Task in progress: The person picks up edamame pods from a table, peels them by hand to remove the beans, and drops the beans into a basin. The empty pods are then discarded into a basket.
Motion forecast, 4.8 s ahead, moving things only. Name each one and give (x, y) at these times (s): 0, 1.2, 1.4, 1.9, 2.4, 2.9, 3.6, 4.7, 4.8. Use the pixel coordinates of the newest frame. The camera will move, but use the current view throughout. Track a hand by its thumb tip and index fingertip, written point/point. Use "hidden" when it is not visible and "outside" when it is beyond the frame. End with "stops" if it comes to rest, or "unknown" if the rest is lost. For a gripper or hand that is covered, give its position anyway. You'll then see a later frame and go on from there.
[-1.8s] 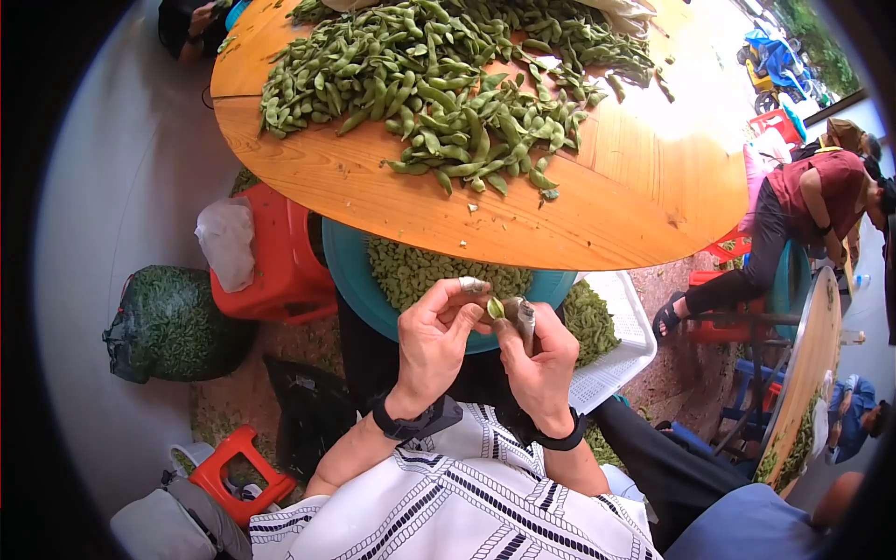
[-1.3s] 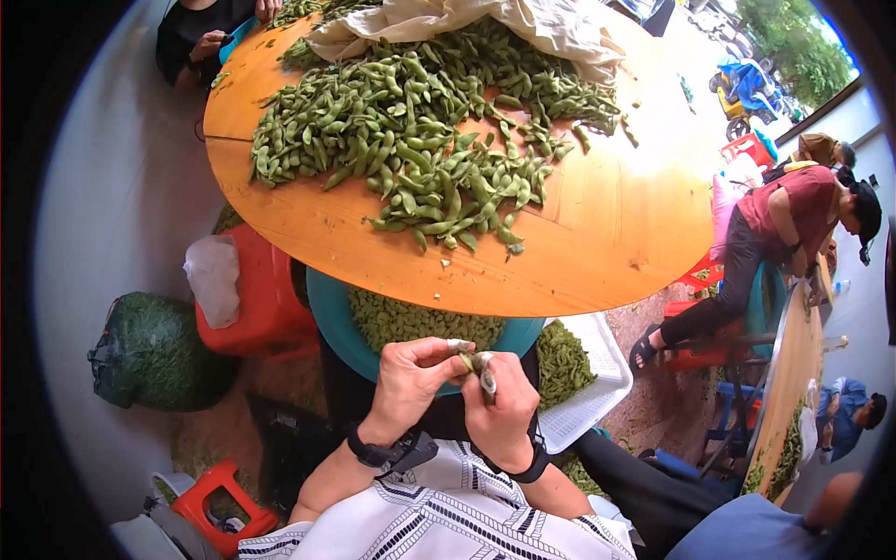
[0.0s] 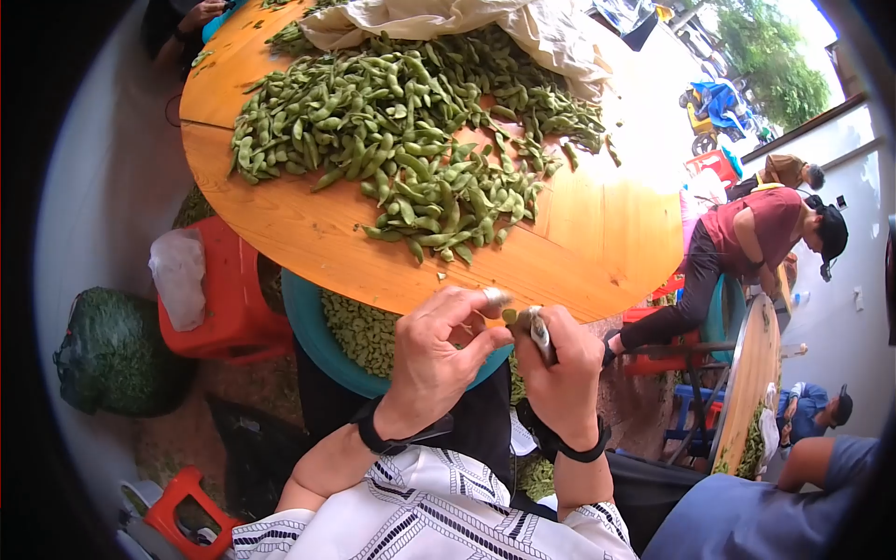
small taped knife with blue handle: (539, 333) (489, 380) (467, 378) (460, 382) (461, 376) (462, 378) (463, 380) (585, 356) (599, 344)
green edamame pod: (510, 316) (462, 367) (455, 364) (446, 372) (445, 364) (447, 364) (445, 367) hidden hidden
left hand: (494, 326)/(496, 296) (450, 350)/(455, 354) (449, 350)/(447, 352) (440, 356)/(442, 365) (455, 367)/(446, 356) (442, 366)/(438, 354) (434, 364)/(435, 356) (408, 354)/(415, 335) (406, 351)/(413, 334)
right hand: (520, 336)/(530, 325) (472, 385)/(469, 366) (464, 394)/(461, 364) (457, 399)/(445, 377) (464, 395)/(457, 369) (464, 395)/(463, 364) (452, 392)/(444, 372) (584, 370)/(587, 343) (598, 354)/(601, 325)

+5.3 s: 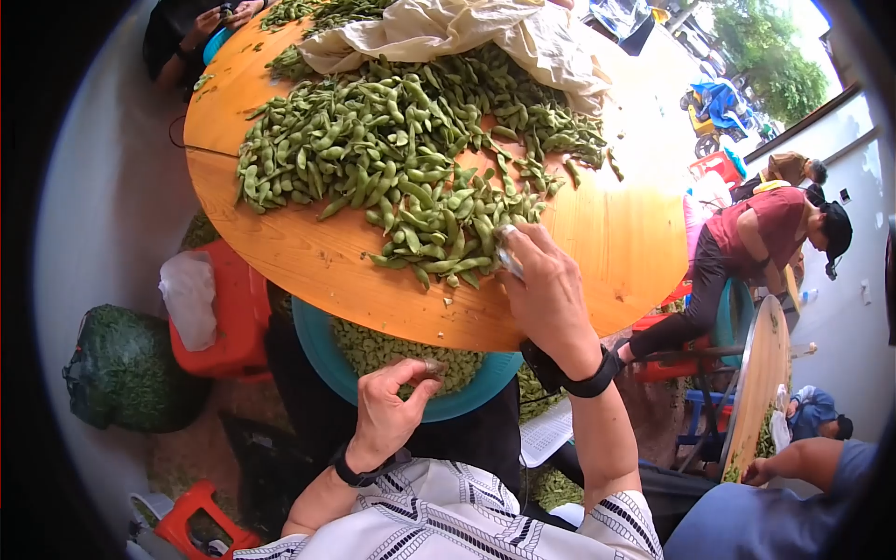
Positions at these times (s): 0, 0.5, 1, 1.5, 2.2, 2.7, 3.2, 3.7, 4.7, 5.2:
small taped knife with blue handle: (508, 258) (538, 233) (566, 305) (513, 397) (501, 400) (457, 401) (461, 407) (454, 418) (476, 404) (484, 382)
green edamame pod: hidden hidden hidden (488, 394) (452, 390) (441, 392) (448, 400) (434, 413) (458, 381) (468, 359)
left hand: (435, 383)/(436, 369) (443, 392)/(444, 377) (466, 393)/(469, 370) (483, 406)/(484, 396) (433, 384)/(448, 376) (435, 375)/(437, 374) (446, 387)/(438, 380) (436, 385)/(444, 403) (451, 378)/(457, 365) (438, 356)/(444, 346)
right hand: (513, 261)/(503, 229) (535, 240)/(538, 232) (537, 309)/(547, 282) (491, 391)/(478, 383) (477, 397)/(466, 381) (456, 418)/(448, 391) (466, 425)/(453, 404) (451, 434)/(437, 425) (460, 384)/(455, 399) (471, 367)/(467, 373)

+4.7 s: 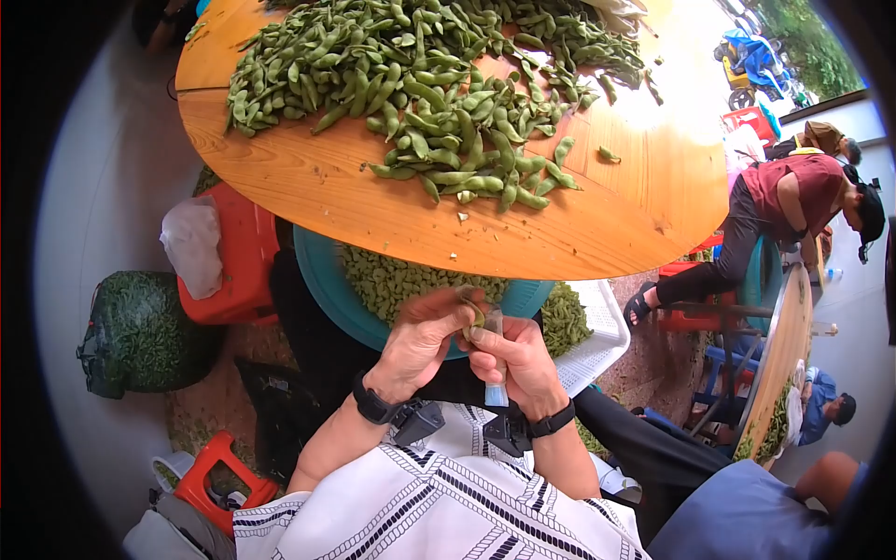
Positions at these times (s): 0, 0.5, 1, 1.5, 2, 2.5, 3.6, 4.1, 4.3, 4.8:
small taped knife with blue handle: (494, 343) (504, 317) (482, 337) (640, 322) (622, 156) (571, 324) (527, 341) (523, 363) (521, 368) (514, 384)
green edamame pod: (475, 315) (487, 289) (465, 320) hidden hidden hidden hidden hidden hidden hidden
short green edamame pod: (609, 154) (609, 154) (609, 154) (609, 154) (610, 159) (529, 323) (498, 339) (492, 354) stops
left hand: (466, 311)/(474, 296) (454, 286)/(461, 275) (464, 331)/(467, 320) (401, 297)/(401, 279) (444, 323)/(447, 311) (516, 335)/(514, 302) (495, 331)/(493, 326) (489, 366)/(490, 337) (484, 363)/(486, 342) (487, 363)/(485, 354)
right hand: (476, 318)/(470, 336) (491, 299)/(485, 306) (476, 342)/(477, 346) (628, 326)/(637, 325) (619, 163)/(621, 160) (534, 329)/(524, 325) (507, 335)/(496, 341) (500, 365)/(499, 362) (501, 368)/(499, 358) (501, 375)/(507, 359)

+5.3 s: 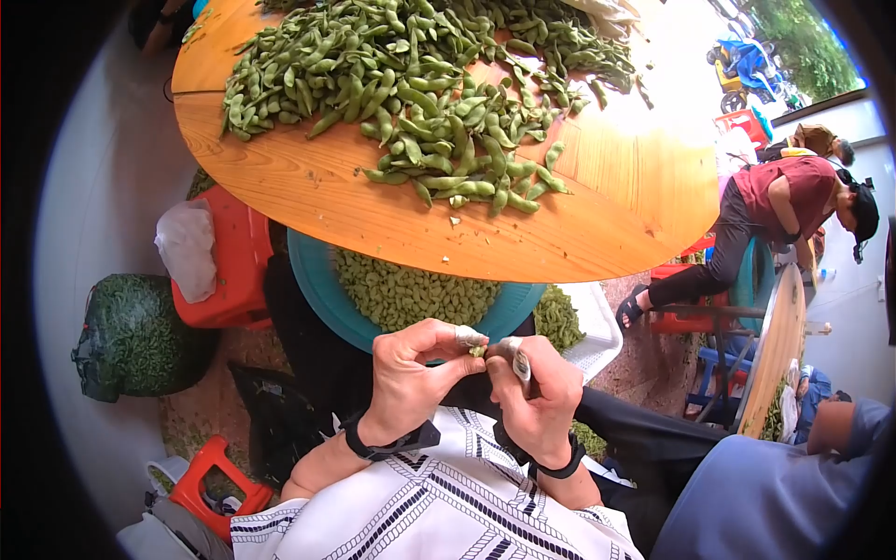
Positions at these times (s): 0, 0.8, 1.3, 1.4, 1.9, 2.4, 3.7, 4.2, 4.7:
small taped knife with blue handle: (521, 368) (517, 382) (531, 375) (540, 362) (517, 371) (530, 362) (631, 326) (584, 191) (519, 348)
left hand: (482, 358)/(474, 340) (480, 358)/(469, 344) (485, 373)/(478, 351) (485, 370)/(480, 346) (477, 344)/(477, 335) (460, 329)/(475, 332) (440, 315)/(430, 276) (444, 330)/(454, 312) (455, 320)/(463, 306)
right hand: (492, 365)/(499, 356) (489, 361)/(502, 348) (497, 368)/(501, 359) (502, 358)/(500, 360) (483, 367)/(489, 355) (496, 358)/(493, 356) (620, 319)/(622, 308) (580, 193)/(583, 190) (481, 352)/(485, 340)

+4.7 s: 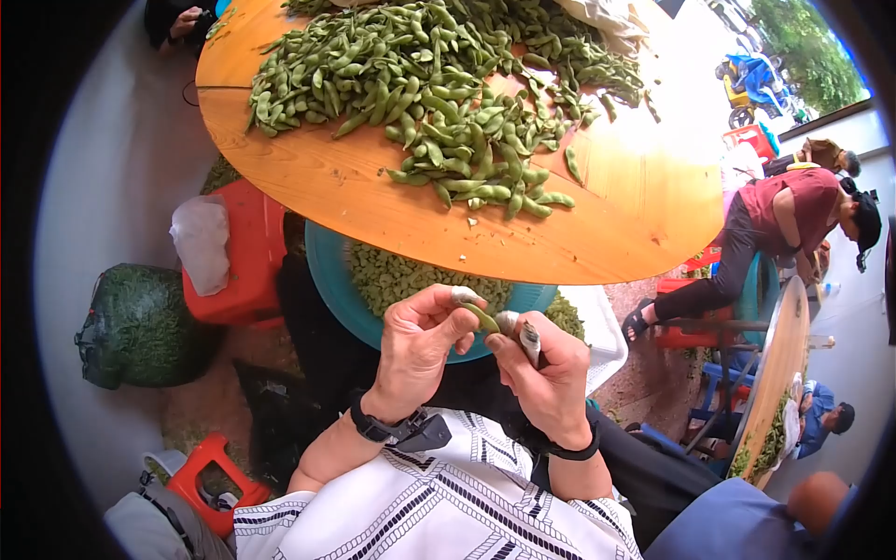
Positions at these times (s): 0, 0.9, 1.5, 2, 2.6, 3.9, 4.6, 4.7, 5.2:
small taped knife with blue handle: (531, 343) (487, 348) (477, 347) (475, 353) (502, 347) (513, 352) (520, 352) (522, 349) (513, 359)
green edamame pod: (483, 318) (465, 328) (458, 322) (457, 335) (476, 329) (475, 337) (475, 335) (477, 334) (483, 344)
left hand: (471, 313)/(478, 302) (459, 316)/(459, 313) (472, 332)/(463, 328) (457, 339)/(457, 323) (465, 328)/(461, 323) (469, 326)/(469, 322) (458, 321)/(472, 319) (453, 317)/(470, 315) (468, 335)/(470, 334)
right hand: (494, 346)/(498, 335) (488, 369)/(476, 339) (473, 358)/(466, 346) (476, 374)/(468, 349) (472, 349)/(478, 337) (482, 348)/(490, 338) (486, 346)/(483, 340) (493, 339)/(487, 335) (483, 351)/(485, 338)

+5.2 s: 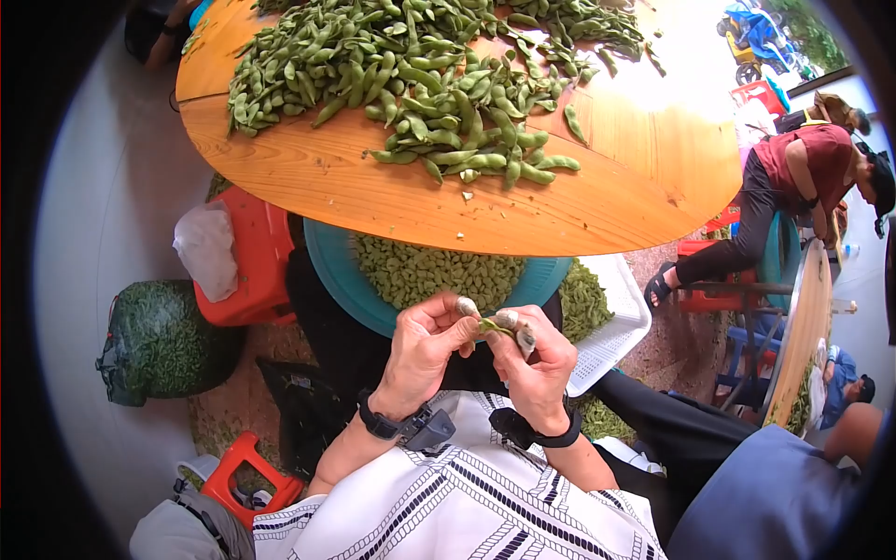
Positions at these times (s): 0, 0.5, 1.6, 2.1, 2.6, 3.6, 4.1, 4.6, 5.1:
small taped knife with blue handle: (525, 340) (535, 333) (595, 130) (632, 249) (546, 333) (587, 289) (492, 327) (493, 330) (479, 348)
green edamame pod: (561, 162) (561, 162) (561, 162) (574, 228) (510, 320) (530, 192) stops
green edamame pod: hidden hidden hidden (533, 174) (533, 174) (536, 275) (474, 312) (477, 316) (458, 342)
left hand: (474, 319)/(476, 317) (478, 327)/(485, 308) (459, 306)/(469, 290) (492, 309)/(496, 283) (495, 308)/(496, 305) (494, 300)/(505, 275) (468, 292)/(467, 292) (474, 299)/(465, 297) (462, 306)/(469, 325)
right hand: (492, 335)/(493, 320) (505, 325)/(500, 325) (592, 134)/(599, 134) (589, 255)/(593, 245) (521, 335)/(527, 329) (553, 286)/(537, 281) (491, 349)/(479, 310) (498, 350)/(481, 318) (474, 373)/(457, 361)

